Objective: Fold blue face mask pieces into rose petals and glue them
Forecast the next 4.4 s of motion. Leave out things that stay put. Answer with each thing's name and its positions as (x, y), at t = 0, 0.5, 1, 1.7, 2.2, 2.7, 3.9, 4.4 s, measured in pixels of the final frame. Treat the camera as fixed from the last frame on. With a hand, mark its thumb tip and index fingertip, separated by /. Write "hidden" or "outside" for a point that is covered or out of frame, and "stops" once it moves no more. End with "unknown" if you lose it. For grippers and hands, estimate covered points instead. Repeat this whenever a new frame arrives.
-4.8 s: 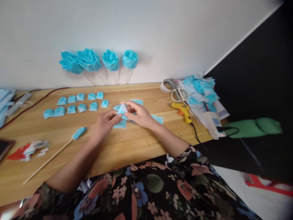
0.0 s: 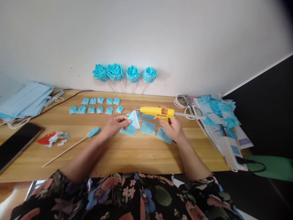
folded blue mask piece: (134, 119) (129, 113) (130, 113) (129, 112) (128, 112) (122, 107) (132, 115) (130, 114)
yellow hot glue gun: (158, 112) (155, 114) (153, 115) (153, 115) (153, 116) (158, 113) (185, 127) (185, 127)
left hand: (132, 120)/(127, 126) (127, 114)/(124, 121) (128, 115)/(125, 122) (127, 114)/(124, 122) (127, 114)/(123, 122) (122, 109)/(117, 118) (130, 117)/(126, 123) (129, 117)/(125, 123)
right hand: (159, 119)/(155, 117) (158, 120)/(154, 117) (156, 121)/(152, 115) (156, 121)/(152, 114) (155, 122)/(152, 116) (161, 118)/(155, 114) (142, 128)/(143, 109) (126, 124)/(130, 119)

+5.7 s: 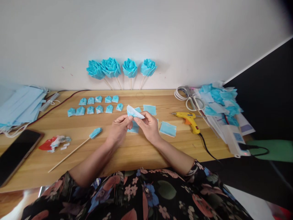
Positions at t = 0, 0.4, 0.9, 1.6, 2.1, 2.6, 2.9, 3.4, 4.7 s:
left hand: (133, 116)/(130, 124) (133, 116)/(130, 122) (134, 117)/(132, 123) (132, 115)/(128, 123) (132, 115)/(128, 123) (135, 118)/(133, 123) (136, 119)/(134, 124) (134, 117)/(134, 115) (132, 116)/(130, 116)
right hand: (134, 118)/(136, 120) (133, 119)/(136, 117) (134, 118)/(137, 118) (133, 120)/(135, 111) (136, 117)/(137, 119) (135, 119)/(136, 116) (136, 118)/(137, 119) (138, 117)/(138, 119) (136, 119)/(137, 121)

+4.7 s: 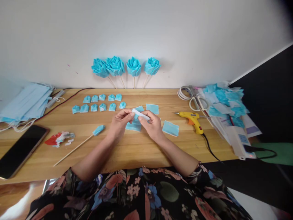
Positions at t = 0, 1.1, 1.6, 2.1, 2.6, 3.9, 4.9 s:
left hand: (135, 113)/(133, 114) (136, 115)/(134, 115) (133, 112)/(134, 110) (137, 117)/(135, 117) (135, 114)/(133, 115) (138, 116)/(136, 117) (140, 117)/(136, 119)

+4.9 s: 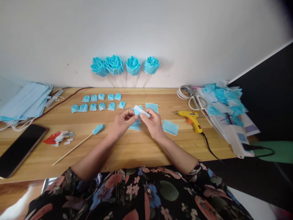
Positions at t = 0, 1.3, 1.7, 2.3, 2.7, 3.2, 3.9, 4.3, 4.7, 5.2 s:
folded blue mask piece: (141, 111) (139, 111) (137, 112) (135, 110) (133, 109) (136, 112) (142, 111) (139, 114) (139, 115) (141, 112)
left hand: (139, 116)/(136, 118) (139, 115)/(137, 117) (139, 116)/(135, 118) (135, 114)/(134, 116) (133, 111)/(131, 116) (138, 116)/(135, 117) (140, 118)/(138, 119) (137, 115)/(135, 116) (135, 112)/(132, 114) (141, 118)/(137, 120)
right hand: (140, 114)/(141, 117) (140, 115)/(139, 104) (139, 115)/(139, 104) (140, 114)/(140, 102) (144, 110)/(144, 98) (144, 111)/(143, 100) (142, 114)/(142, 100) (139, 117)/(139, 102) (139, 117)/(138, 103) (141, 114)/(141, 101)

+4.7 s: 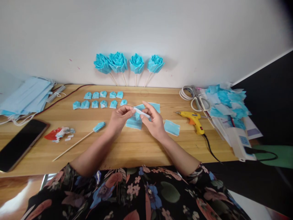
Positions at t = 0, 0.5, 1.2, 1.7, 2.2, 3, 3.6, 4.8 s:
folded blue mask piece: (141, 114) (143, 111) (138, 111) (139, 110) (140, 110) (136, 108) (139, 111) (142, 110)
left hand: (137, 110)/(134, 112) (143, 117)/(139, 118) (141, 115)/(137, 116) (140, 114)/(136, 115) (140, 114)/(138, 115) (136, 110)/(134, 113) (140, 116)/(137, 118) (140, 114)/(137, 116)
right hand: (141, 115)/(141, 102) (143, 113)/(143, 100) (144, 112)/(142, 101) (141, 113)/(140, 113) (141, 114)/(141, 117) (142, 112)/(142, 102) (142, 115)/(141, 116) (144, 112)/(145, 115)

